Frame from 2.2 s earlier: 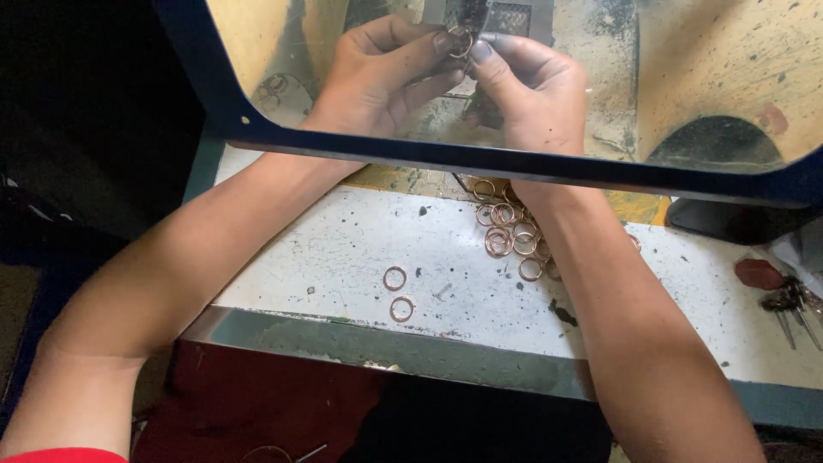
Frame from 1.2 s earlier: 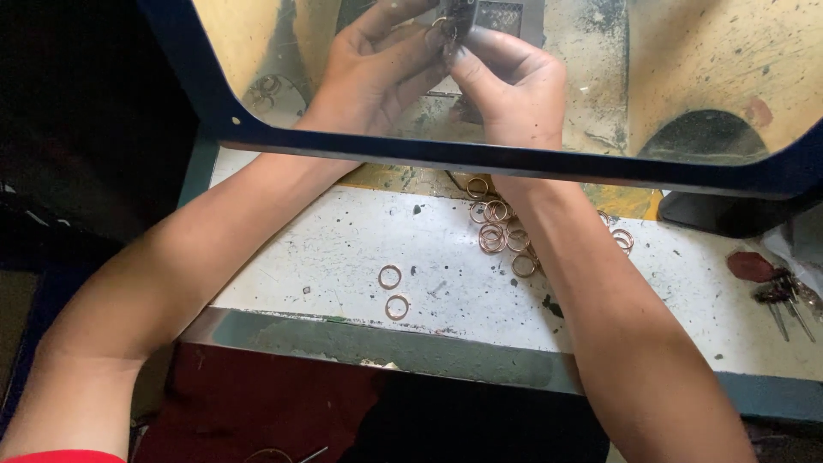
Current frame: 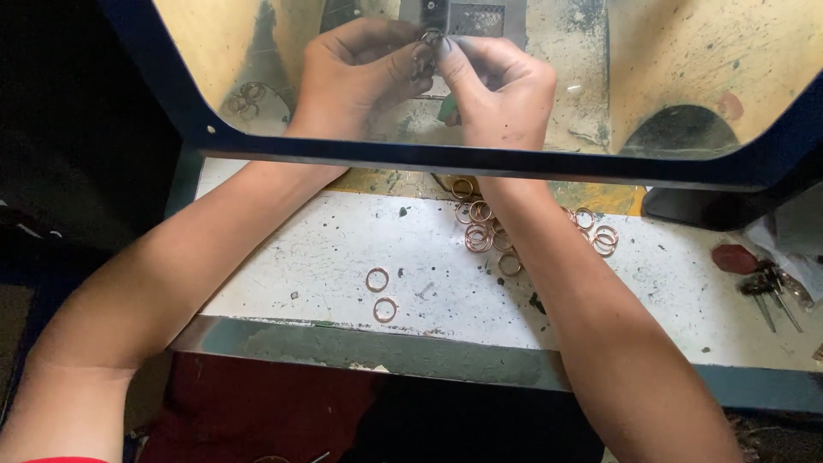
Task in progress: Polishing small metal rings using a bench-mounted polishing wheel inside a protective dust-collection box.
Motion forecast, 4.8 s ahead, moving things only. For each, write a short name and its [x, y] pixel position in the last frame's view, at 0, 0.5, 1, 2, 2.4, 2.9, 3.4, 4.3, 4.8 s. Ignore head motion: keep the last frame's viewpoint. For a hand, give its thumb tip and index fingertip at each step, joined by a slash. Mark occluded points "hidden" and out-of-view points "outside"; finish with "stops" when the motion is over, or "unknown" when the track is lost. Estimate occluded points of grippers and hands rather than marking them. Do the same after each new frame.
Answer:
rose-gold metal ring: [432, 42] [414, 26] [425, 36] [430, 44] [436, 47] hidden hidden hidden hidden
rose-gold metal ring: [385, 310] [385, 310] [385, 310] [385, 310] [385, 310] [385, 310] [370, 290] [364, 207] [434, 75]
left hand: [425, 50]/[419, 39] [409, 38]/outside [415, 36]/[411, 14] [416, 46]/[416, 42] [426, 52]/[419, 54] [387, 19]/[420, 60] [373, 14]/[411, 59] [371, 23]/[411, 64] [437, 82]/[427, 64]
right hand: [438, 39]/[435, 44] [416, 43]/[409, 29] [427, 37]/[415, 28] [446, 41]/[439, 45] [443, 35]/[441, 50] [468, 157]/[467, 152] [371, 289]/[372, 274] [385, 213]/[364, 210] [448, 71]/[450, 58]

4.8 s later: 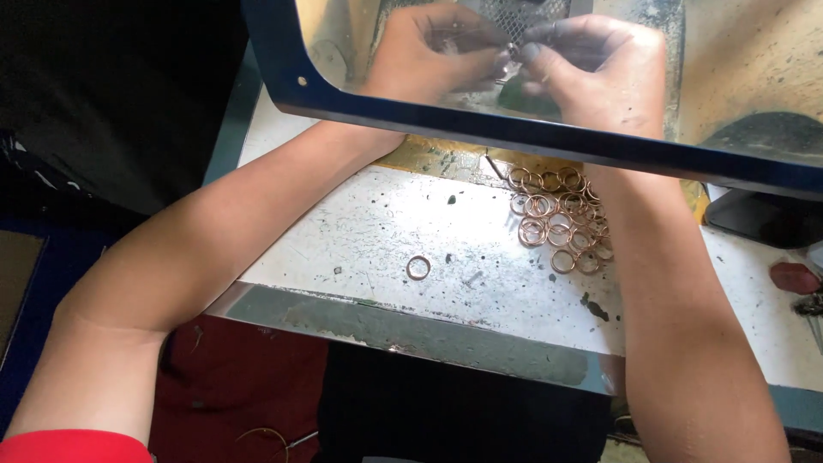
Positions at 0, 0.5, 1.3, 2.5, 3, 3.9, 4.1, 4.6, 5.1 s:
rose-gold metal ring: [512, 54] [461, 18] [482, 28] [514, 6] [521, 8] [528, 12] [521, 12] [527, 10] [524, 15]
green polishing compound bar: [521, 94] [527, 65] [565, 39] hidden [514, 77] stops
left hand: [513, 61]/[506, 41] [470, 12]/outside [490, 34]/[488, 12] [499, 5]/outside [498, 13]/[511, 1] [513, 11]/[503, 15] [508, 13]/outside [510, 8]/outside [510, 18]/[503, 21]
right hand: [522, 51]/[526, 38] [515, 52]/[539, 22] [559, 6]/outside [504, 14]/outside [519, 31]/[511, 11] [535, 12]/[513, 17] [510, 23]/[502, 10] [519, 15]/[506, 9] [535, 15]/[519, 26]

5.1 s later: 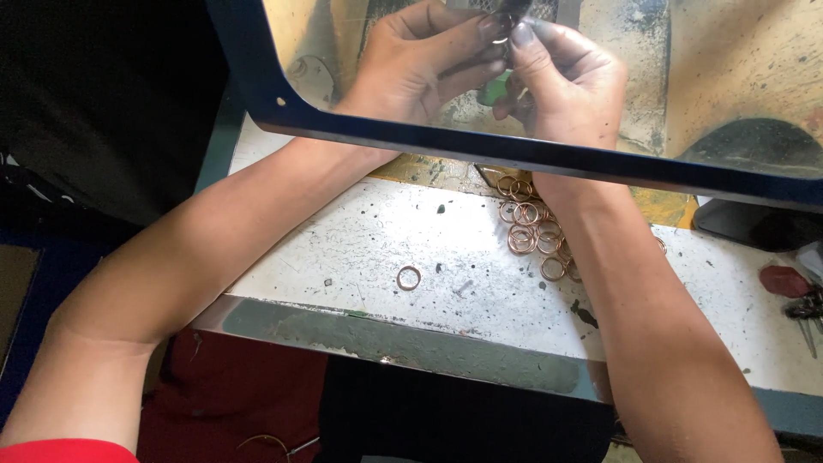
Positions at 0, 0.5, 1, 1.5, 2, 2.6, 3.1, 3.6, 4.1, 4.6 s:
left hand: [489, 32]/[484, 34] [478, 35]/[478, 32] [484, 32]/[498, 9] [495, 23]/[501, 25] [488, 21]/[498, 16] [496, 39]/[501, 24] [485, 25]/[495, 16] [497, 21]/[498, 20] [489, 22]/[485, 26] [490, 25]/[493, 22]
right hand: [515, 29]/[500, 38] [503, 41]/[500, 30] [491, 41]/[486, 35] [498, 30]/[485, 18] [509, 25]/[492, 40] [510, 29]/[500, 35] [492, 35]/[482, 39] [501, 26]/[486, 29] [511, 26]/[494, 34] [512, 28]/[496, 44]

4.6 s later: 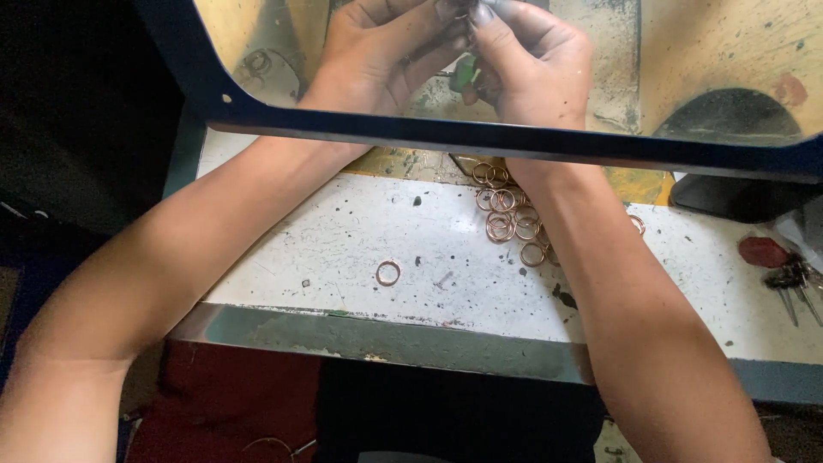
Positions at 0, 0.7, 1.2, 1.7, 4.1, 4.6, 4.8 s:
right hand: [473, 10]/[459, 28] [460, 12]/[449, 10] [457, 11]/[446, 9] [454, 11]/[462, 10] [460, 8]/[447, 30] [460, 6]/[446, 25] [456, 7]/[446, 45]

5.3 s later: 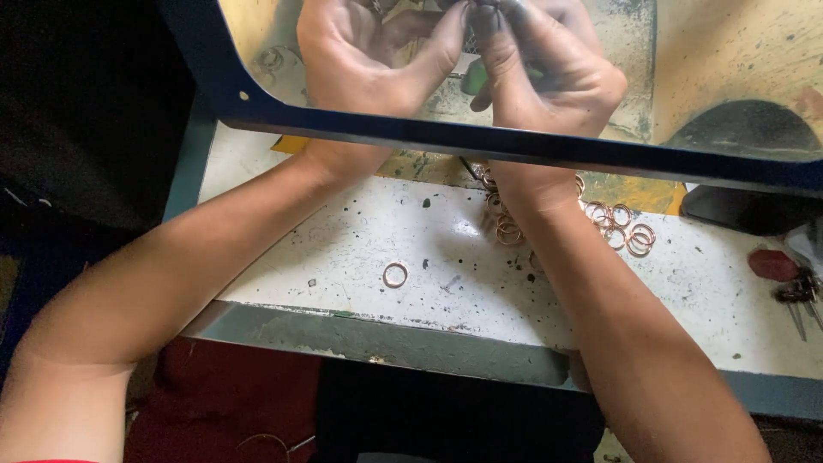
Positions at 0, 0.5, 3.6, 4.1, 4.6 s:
left hand: [467, 10]/outside outside unknown
right hand: [482, 11]/outside [483, 10]/[473, 26] outside/[464, 76] [486, 8]/[479, 14] outside

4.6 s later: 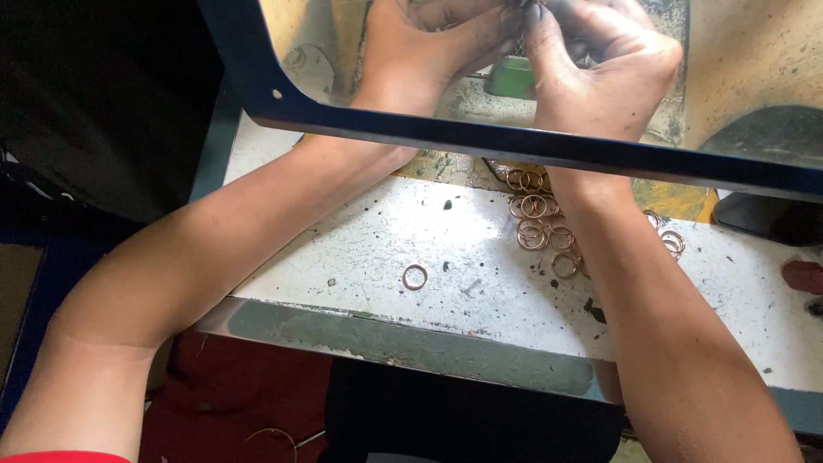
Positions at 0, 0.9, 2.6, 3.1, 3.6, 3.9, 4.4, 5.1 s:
rose-gold metal ring: [525, 5] [525, 9] [512, 18] [513, 16] [515, 14] [524, 11] hidden hidden
right hand: outside [531, 8]/outside [522, 13]/[514, 14] outside/[508, 59] [536, 19]/[527, 3] [521, 10]/[511, 17] outside/[496, 30] [505, 16]/[506, 7]

